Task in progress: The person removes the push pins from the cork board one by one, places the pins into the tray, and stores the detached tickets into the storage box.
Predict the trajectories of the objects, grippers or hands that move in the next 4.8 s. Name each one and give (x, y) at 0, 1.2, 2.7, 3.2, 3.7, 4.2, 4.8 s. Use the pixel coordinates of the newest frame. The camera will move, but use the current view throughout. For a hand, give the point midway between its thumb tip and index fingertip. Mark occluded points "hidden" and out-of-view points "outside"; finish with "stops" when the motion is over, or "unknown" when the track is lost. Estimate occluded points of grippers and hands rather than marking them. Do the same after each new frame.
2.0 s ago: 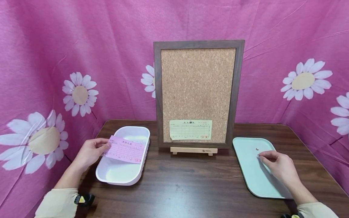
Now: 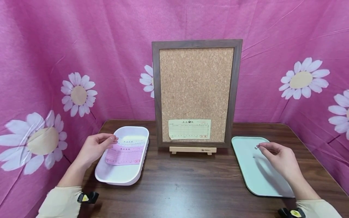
left hand: (116, 138) (131, 136) (151, 135) (156, 135) (159, 135) (163, 136) (168, 137)
right hand: (266, 148) (256, 141) (235, 136) (230, 135) (225, 134) (219, 133) (217, 130)

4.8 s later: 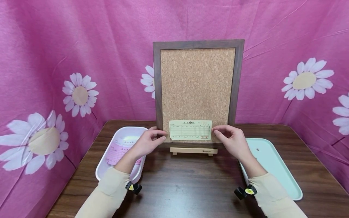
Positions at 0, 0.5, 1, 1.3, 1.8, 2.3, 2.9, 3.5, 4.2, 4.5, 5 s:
left hand: (169, 137) (172, 138) (173, 138) (174, 138) (175, 136) (175, 135) (175, 133) stops
right hand: (218, 131) (216, 130) (215, 129) (214, 129) (211, 128) (206, 127) (202, 126) (199, 125) (197, 124) stops

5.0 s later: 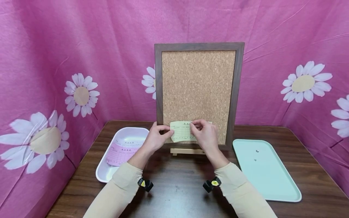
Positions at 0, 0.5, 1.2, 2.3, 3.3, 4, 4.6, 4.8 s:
yellow paper ticket: (190, 131) (189, 131) (190, 131) (189, 132) (185, 130) (179, 130) (176, 130) (176, 130)
small metal push pin: (191, 123) (191, 124) (191, 124) (191, 124) (196, 125) (201, 127) (208, 128) (209, 128)
left hand: (176, 132) (176, 132) (176, 132) (176, 132) (170, 130) (163, 130) (161, 128) (160, 128)
right hand: (195, 124) (195, 124) (196, 125) (196, 126) (201, 127) (208, 128) (214, 128) (215, 128)

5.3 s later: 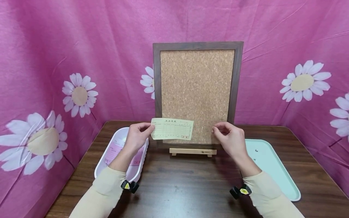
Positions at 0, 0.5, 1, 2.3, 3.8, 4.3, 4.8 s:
yellow paper ticket: (172, 129) (170, 130) (165, 130) (149, 132) (127, 141) (121, 146) (118, 152)
small metal push pin: (213, 128) (219, 129) (225, 131) (242, 140) (254, 153) (257, 157) (257, 161)
left hand: (156, 127) (154, 127) (148, 126) (131, 130) (108, 141) (102, 144) (98, 149)
right hand: (220, 129) (225, 130) (232, 132) (250, 140) (261, 153) (264, 158) (265, 163)

